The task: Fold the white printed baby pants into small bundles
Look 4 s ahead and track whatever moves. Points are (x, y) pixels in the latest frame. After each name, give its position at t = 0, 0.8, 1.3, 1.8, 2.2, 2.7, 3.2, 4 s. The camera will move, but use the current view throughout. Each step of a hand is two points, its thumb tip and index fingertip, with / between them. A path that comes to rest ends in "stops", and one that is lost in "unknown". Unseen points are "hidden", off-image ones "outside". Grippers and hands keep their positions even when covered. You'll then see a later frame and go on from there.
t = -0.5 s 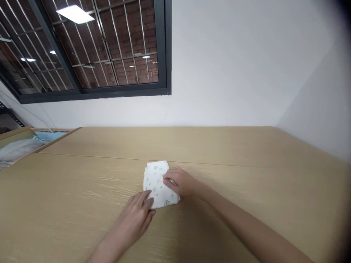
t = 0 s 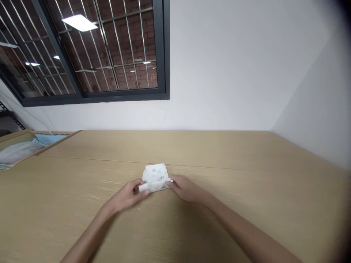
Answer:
white printed baby pants: (156, 179) (156, 173) (156, 172) (156, 173) (157, 171) (162, 178) stops
left hand: (149, 191)/(147, 190) (151, 169)/(147, 159) (158, 178)/(150, 166) (159, 185)/(152, 168) (151, 180)/(153, 170) (157, 178)/(155, 175) (155, 189)/(155, 183) (176, 208)/(175, 192)
right hand: (168, 179)/(168, 186) (161, 165)/(159, 159) (158, 174)/(157, 163) (159, 182)/(157, 167) (166, 173)/(160, 167) (165, 165)/(168, 156) (168, 172)/(165, 161) (158, 185)/(152, 178)

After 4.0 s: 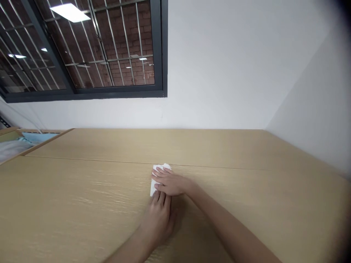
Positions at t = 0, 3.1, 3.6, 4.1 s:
white printed baby pants: (160, 180) outside (136, 228) (153, 207)
right hand: (155, 187)/(148, 179) outside (161, 169)/(161, 164) (173, 160)/(171, 162)

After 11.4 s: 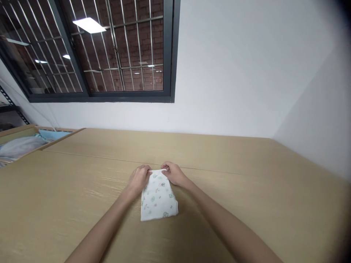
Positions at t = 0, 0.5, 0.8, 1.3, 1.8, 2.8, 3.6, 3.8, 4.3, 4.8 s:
white printed baby pants: (159, 197) (158, 192) (158, 192) (158, 192) (158, 192) (158, 192) (158, 178) stops
left hand: (149, 170)/(151, 173) (160, 239)/(161, 225) unknown
right hand: (164, 171)/(161, 168) (140, 233)/(126, 212) (141, 238)/(125, 224) (145, 207)/(137, 194) (149, 185)/(142, 174) (175, 217)/(167, 210) (165, 170)/(166, 170) (165, 170)/(167, 168) (155, 186)/(150, 170) (162, 182)/(161, 169)

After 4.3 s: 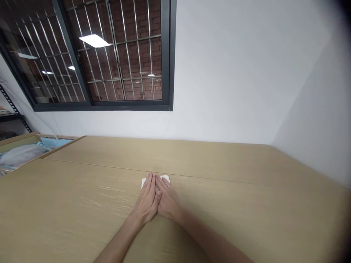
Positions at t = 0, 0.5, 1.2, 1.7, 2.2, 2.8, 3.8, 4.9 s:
white printed baby pants: (156, 184) (155, 186) (156, 187) (158, 183) (163, 194) stops
left hand: (158, 191)/(154, 176) (154, 192)/(145, 179) (156, 200)/(151, 182) (146, 191)/(152, 184) (156, 193)/(155, 187) (160, 203)/(162, 195) (177, 241)/(175, 208) (148, 196)/(148, 200)
right hand: (153, 195)/(148, 179) (160, 191)/(160, 177) (164, 199)/(159, 183) (168, 187)/(163, 179) (167, 179)/(170, 172) (164, 180)/(161, 172) (162, 192)/(155, 181) (173, 175)/(170, 176)

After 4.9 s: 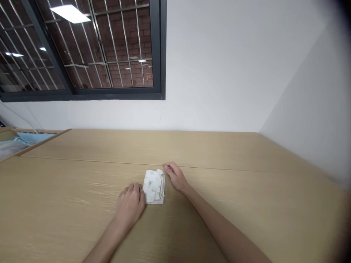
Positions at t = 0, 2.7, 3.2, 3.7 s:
white printed baby pants: (154, 187) outside (144, 211) (149, 202)
right hand: (166, 166)/(162, 167) (121, 201)/(129, 187) (167, 159)/(165, 163) (169, 161)/(166, 162)

